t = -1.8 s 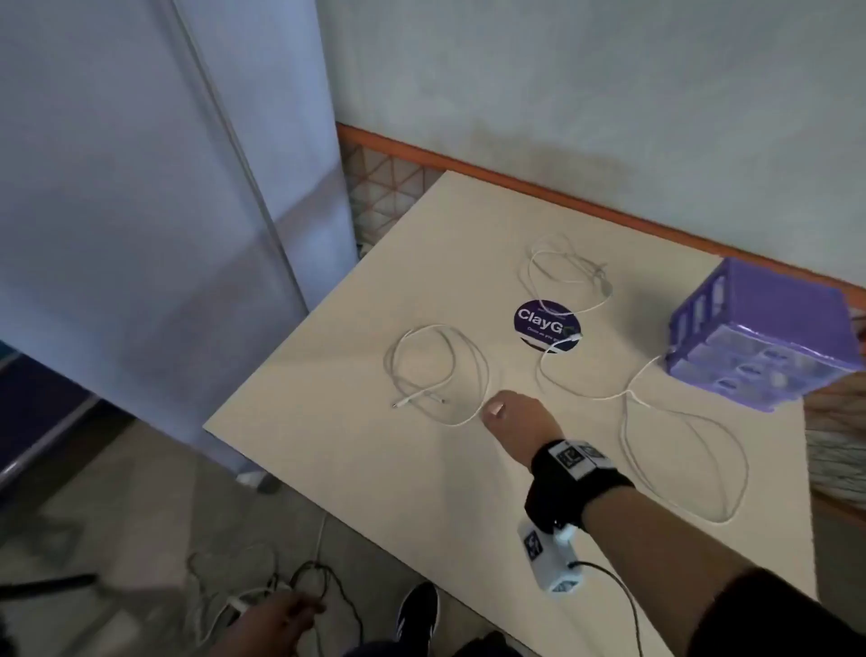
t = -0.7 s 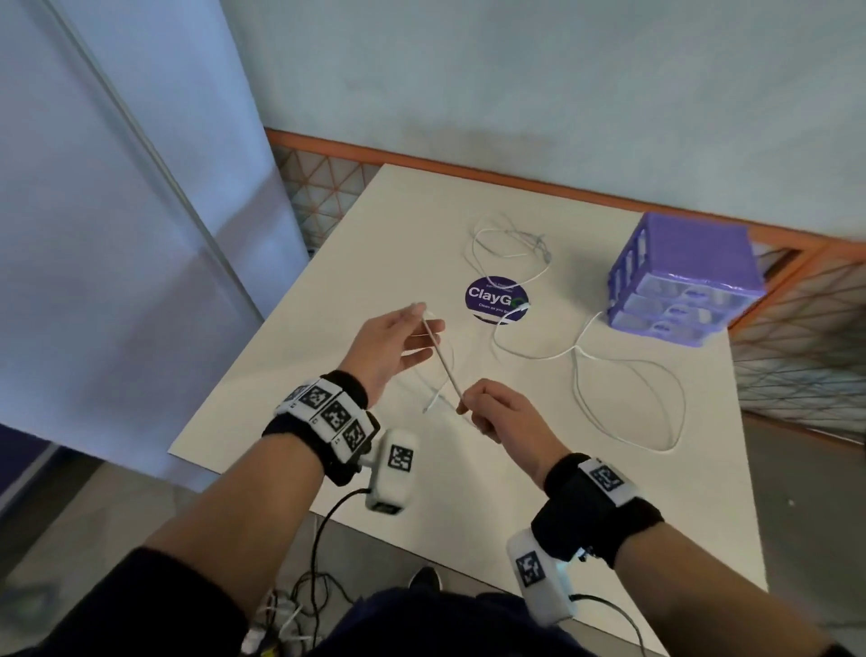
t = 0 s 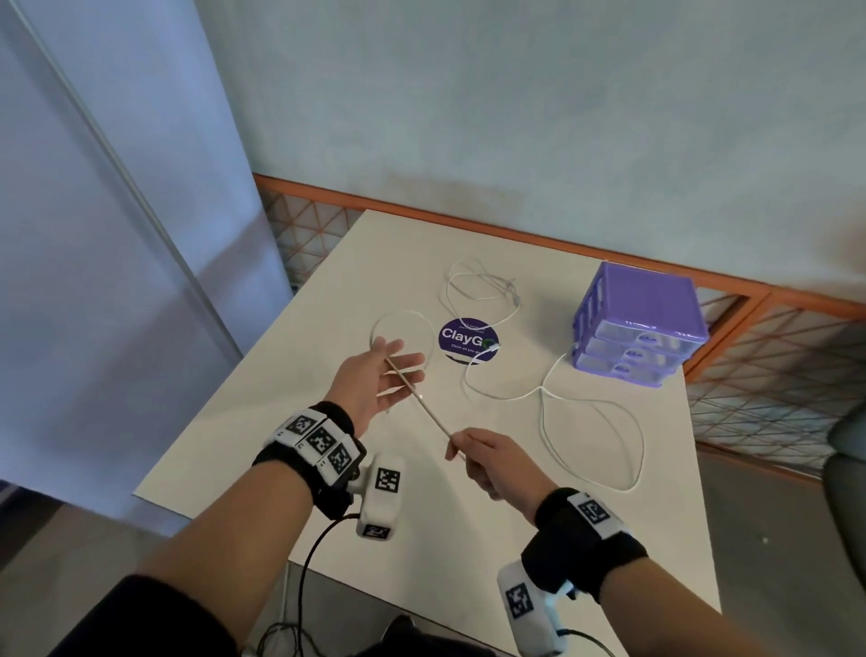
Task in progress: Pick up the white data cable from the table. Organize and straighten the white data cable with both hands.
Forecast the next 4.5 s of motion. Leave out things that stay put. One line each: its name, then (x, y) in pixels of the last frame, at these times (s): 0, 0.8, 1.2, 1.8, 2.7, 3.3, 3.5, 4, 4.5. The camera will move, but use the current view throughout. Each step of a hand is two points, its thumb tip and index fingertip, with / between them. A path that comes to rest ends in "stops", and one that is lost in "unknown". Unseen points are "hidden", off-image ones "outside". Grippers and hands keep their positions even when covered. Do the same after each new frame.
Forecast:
white data cable: (417, 393) (453, 469) (449, 485) (458, 451) (474, 434) (457, 420) (459, 425) (462, 429) (455, 427)
white data cable: (568, 413) (568, 413) (568, 413) (568, 413) (493, 378) (527, 397) (534, 395) (516, 391) (509, 407)
left hand: (384, 337)/(404, 345) (374, 372)/(379, 394) (373, 350)/(389, 396) (372, 331)/(391, 335) (432, 323)/(456, 337) (386, 291)/(408, 283) (403, 300)/(422, 293) (390, 288)/(393, 307) (378, 277)/(385, 298)
right hand: (455, 434)/(451, 460) (501, 366)/(482, 368) (476, 360)/(455, 361) (494, 384)/(482, 374) (489, 314)/(478, 304) (479, 394)/(470, 408) (493, 377)/(482, 392) (490, 327)/(493, 343) (494, 310)/(520, 315)

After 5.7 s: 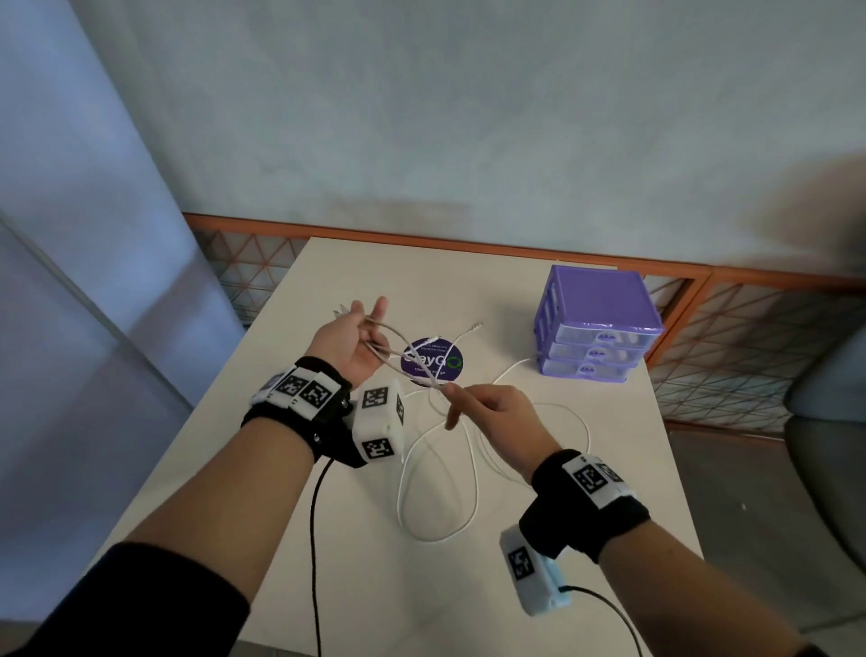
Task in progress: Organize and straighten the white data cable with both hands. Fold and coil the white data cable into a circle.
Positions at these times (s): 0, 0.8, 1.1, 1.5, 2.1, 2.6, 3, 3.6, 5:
white data cable: (436, 481) (446, 458) (434, 464) (458, 458) (435, 379) (413, 364) (408, 367) (430, 331) (453, 275)
white data cable: (521, 413) (525, 389) (528, 411) (541, 395) hidden hidden hidden hidden hidden
left hand: (362, 304)/(367, 304) (398, 310)/(422, 311) (356, 282)/(377, 272) (384, 290)/(409, 281) (335, 271)/(362, 294) (294, 264)/(326, 281) (294, 273)/(298, 286) (270, 342)/(286, 344) (446, 349)/(444, 367)
right hand: (445, 384)/(451, 429) (432, 348)/(429, 361) (472, 412)/(476, 420) (437, 366)/(440, 381) (429, 378)/(449, 383) (448, 377)/(484, 413) (443, 390)/(454, 426) (523, 300)/(523, 340) (490, 171)/(519, 234)

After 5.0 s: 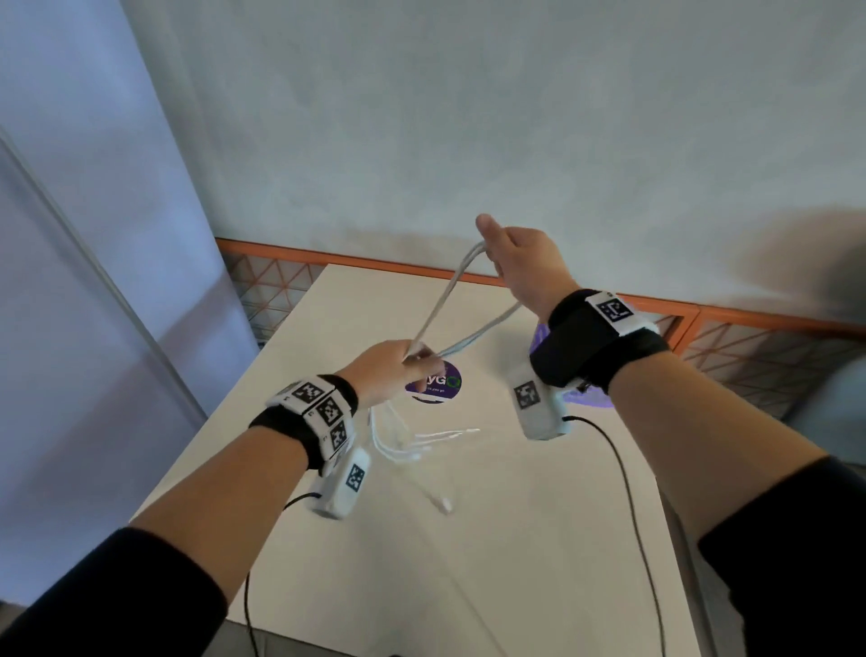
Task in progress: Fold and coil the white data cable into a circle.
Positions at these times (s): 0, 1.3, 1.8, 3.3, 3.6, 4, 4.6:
white data cable: (449, 295) (457, 298) (448, 307) (457, 363) (463, 371) (454, 390) (436, 340)
left hand: (442, 359)/(440, 376) (384, 397)/(390, 439) (371, 401)/(366, 449) (336, 446)/(331, 487) (347, 433)/(310, 463) (350, 337)/(319, 380) (399, 303)/(367, 350)
right hand: (481, 214)/(504, 264) (538, 179)/(529, 204) (522, 179)/(531, 181) (561, 244)/(576, 279) (583, 267)/(596, 307) (560, 391)/(549, 384) (413, 344)/(423, 353)

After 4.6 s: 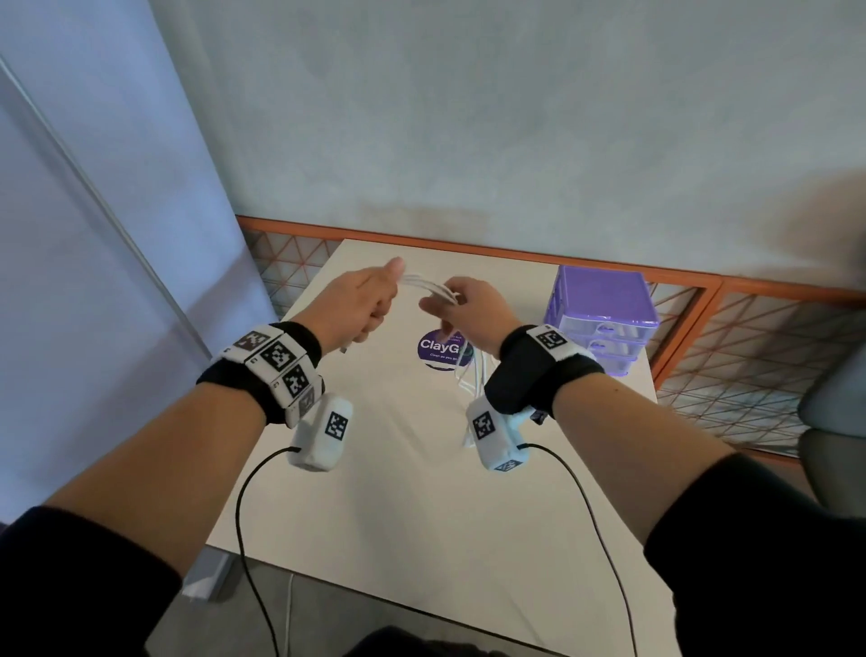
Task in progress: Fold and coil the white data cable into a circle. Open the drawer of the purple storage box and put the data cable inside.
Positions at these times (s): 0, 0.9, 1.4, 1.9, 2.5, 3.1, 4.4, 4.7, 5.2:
white data cable: (444, 295) (442, 289) (464, 308) (434, 305) (447, 291) (437, 317) (496, 357) (537, 370) (577, 376)
left hand: (407, 255)/(377, 302) (460, 340)/(447, 340) (465, 346)/(444, 355) (438, 318)/(418, 345) (439, 272)/(432, 313) (426, 270)/(462, 294) (518, 322)/(499, 325) (548, 334)/(528, 348) (593, 345)/(571, 360)
right hand: (422, 301)/(433, 311) (494, 242)/(494, 256) (512, 250)/(523, 251) (483, 264)/(503, 216) (447, 293)/(453, 297) (399, 328)/(419, 313) (484, 375)/(508, 378) (537, 384)/(555, 389) (564, 381)/(579, 370)

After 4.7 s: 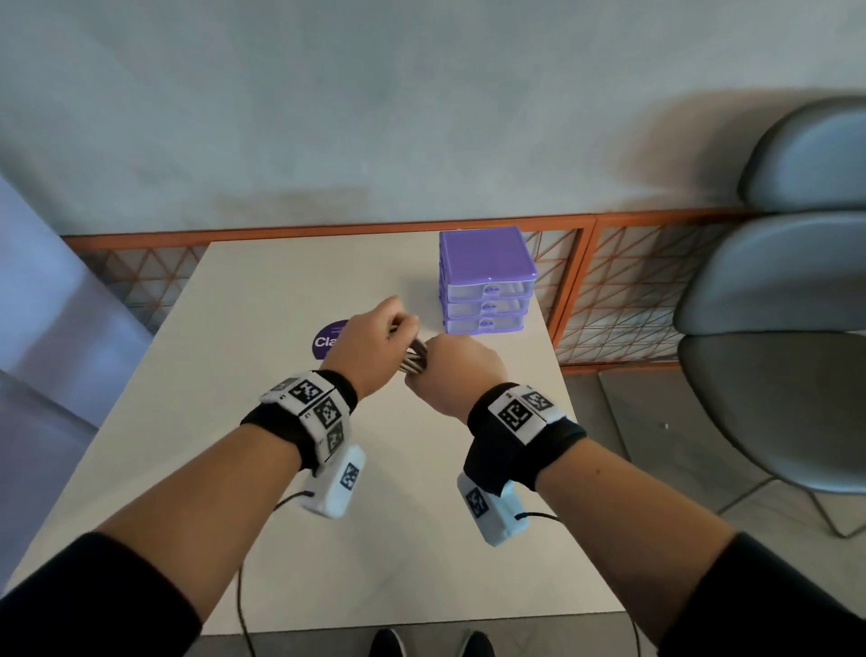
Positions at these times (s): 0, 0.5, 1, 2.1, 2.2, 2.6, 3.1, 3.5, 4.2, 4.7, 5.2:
white data cable: (413, 355) (462, 347) (515, 334) (507, 383) (516, 372) (472, 321) (474, 320) (469, 319) (472, 315) (478, 319) (482, 313)
clear drawer with purple handle: (487, 307) (487, 307) (487, 307) (487, 327) (476, 320) stops
left hand: (415, 315)/(400, 333) (471, 313)/(453, 333) (463, 297)/(466, 268) stops
right hand: (416, 368)/(435, 370) (451, 355)/(465, 340) (495, 324)/(494, 332) (488, 363)/(483, 381) (493, 347)/(493, 368) (461, 333)/(482, 333) (462, 326)/(481, 324) (463, 324)/(475, 323) (457, 317)/(485, 324) (470, 329)/(506, 314) (466, 311)/(502, 314)

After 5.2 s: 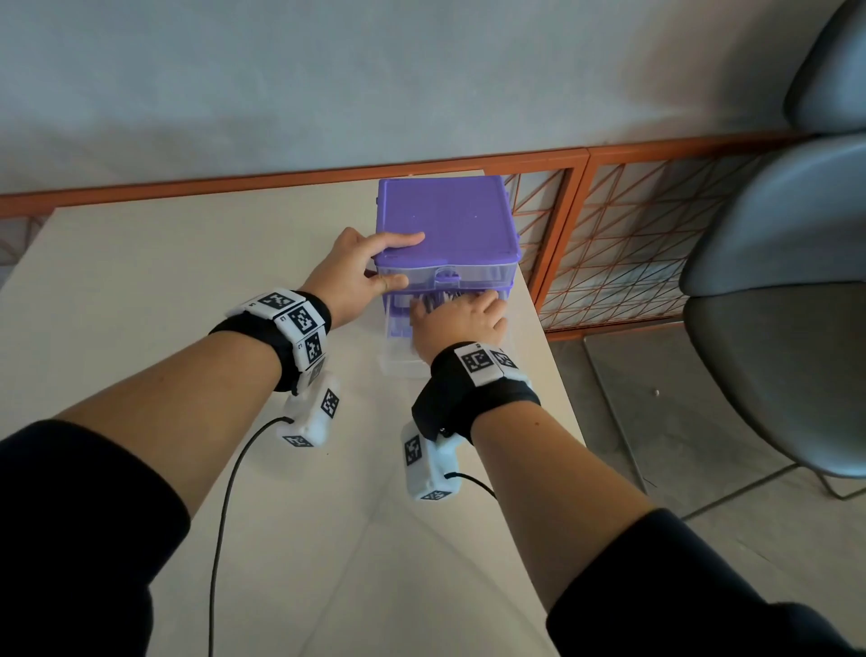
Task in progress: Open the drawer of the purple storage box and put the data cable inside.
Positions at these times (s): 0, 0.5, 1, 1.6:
white data cable: (444, 299) (439, 323) (449, 301) hidden
clear drawer with purple handle: (422, 345) (443, 353) (445, 311) (445, 307)
left hand: (405, 273)/(418, 231) (406, 274)/(419, 232) (406, 273)/(418, 228) (415, 295)/(382, 253)
right hand: (420, 298)/(473, 297) (459, 377)/(453, 331) (463, 319)/(493, 289) (492, 311)/(506, 278)

